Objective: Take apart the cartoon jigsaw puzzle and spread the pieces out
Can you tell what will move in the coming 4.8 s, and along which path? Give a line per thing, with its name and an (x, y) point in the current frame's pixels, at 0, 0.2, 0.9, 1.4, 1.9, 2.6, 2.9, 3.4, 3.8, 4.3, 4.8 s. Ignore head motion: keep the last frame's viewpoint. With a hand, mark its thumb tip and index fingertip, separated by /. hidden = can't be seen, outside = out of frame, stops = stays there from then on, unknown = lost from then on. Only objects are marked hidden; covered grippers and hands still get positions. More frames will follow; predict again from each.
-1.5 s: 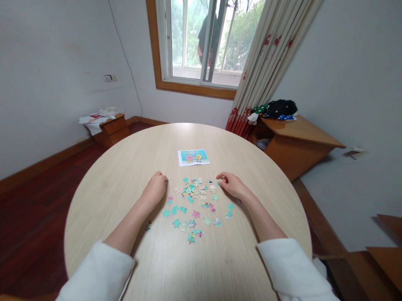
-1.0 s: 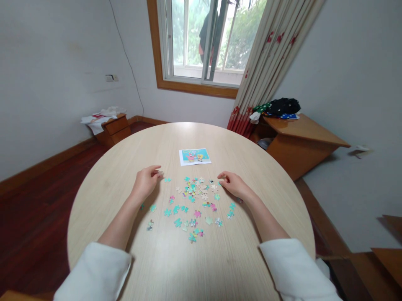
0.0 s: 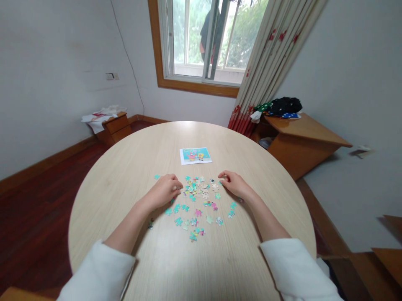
light teal puzzle piece: (180, 188) (179, 187) (175, 185) (178, 180) (169, 178) stops
pale green puzzle piece: hidden hidden (203, 184) (206, 179) (225, 173) (225, 171) (226, 175) stops
green patterned puzzle piece: hidden hidden hidden hidden hidden (194, 186) (192, 187) (184, 181) (178, 180) stops
teal puzzle piece: hidden hidden hidden hidden hidden hidden (203, 190) (203, 189) (205, 188) (220, 176) (233, 186)
left hand: (178, 190)/(182, 190) (178, 189)/(180, 190) (175, 185)/(176, 186) (180, 182)/(182, 184) (191, 193)/(198, 189) (191, 191)/(196, 190) (188, 189)/(193, 188) (183, 184)/(186, 180) (178, 183)/(179, 180) (176, 180)/(177, 183) (177, 179)/(179, 181)
right hand: (221, 181)/(218, 179) (221, 180)/(218, 179) (204, 188)/(200, 188) (208, 179)/(206, 181) (226, 173)/(224, 172) (224, 173)/(221, 173) (202, 194)/(201, 192) (206, 192)/(203, 194) (207, 188)/(203, 191) (223, 174)/(219, 172) (233, 185)/(236, 183)

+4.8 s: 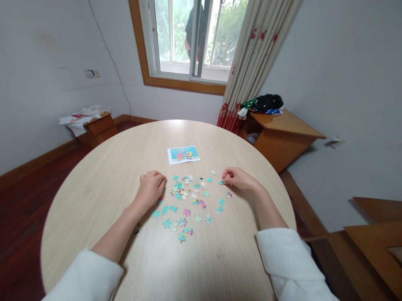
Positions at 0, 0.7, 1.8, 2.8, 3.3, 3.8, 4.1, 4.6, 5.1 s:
mint puzzle piece: hidden hidden (185, 194) (162, 188) (162, 188) (162, 188) (162, 188) (162, 188) hidden
teal white-backed puzzle piece: hidden hidden (203, 183) (203, 183) (203, 182) (204, 179) (203, 168) (200, 170) (198, 171)
left hand: (165, 180)/(167, 182) (180, 193)/(186, 188) (184, 197)/(185, 198) (155, 186)/(157, 191) (148, 189)/(152, 195) (153, 187)/(157, 192) (160, 184)/(159, 188) stops
right hand: (221, 181)/(223, 180) (219, 180)/(221, 179) (206, 173)/(204, 175) (203, 186)/(204, 185) (203, 184)/(205, 187) (206, 181)/(205, 185) (205, 168)/(203, 173) (203, 170)/(203, 176) (202, 171)/(201, 172)

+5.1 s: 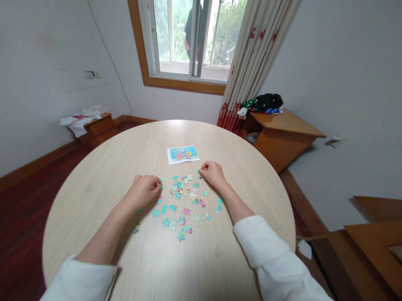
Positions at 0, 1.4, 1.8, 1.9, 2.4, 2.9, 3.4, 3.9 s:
pale white-backed puzzle piece: (200, 171) (208, 168) (220, 172) (221, 175) (221, 176) (219, 175) (220, 176) hidden
left hand: (160, 185)/(161, 187) (162, 184)/(163, 187) (162, 185)/(163, 187) (162, 185)/(163, 187) (162, 185)/(163, 187) (165, 185)/(166, 187) (175, 192)/(179, 190) (174, 190)/(177, 190)
right hand: (200, 170)/(200, 172) (209, 166)/(210, 168) (220, 170)/(222, 173) (221, 172)/(223, 175) (219, 175)/(222, 176) (215, 169)/(219, 170) (184, 183)/(182, 182) (198, 176)/(198, 180)

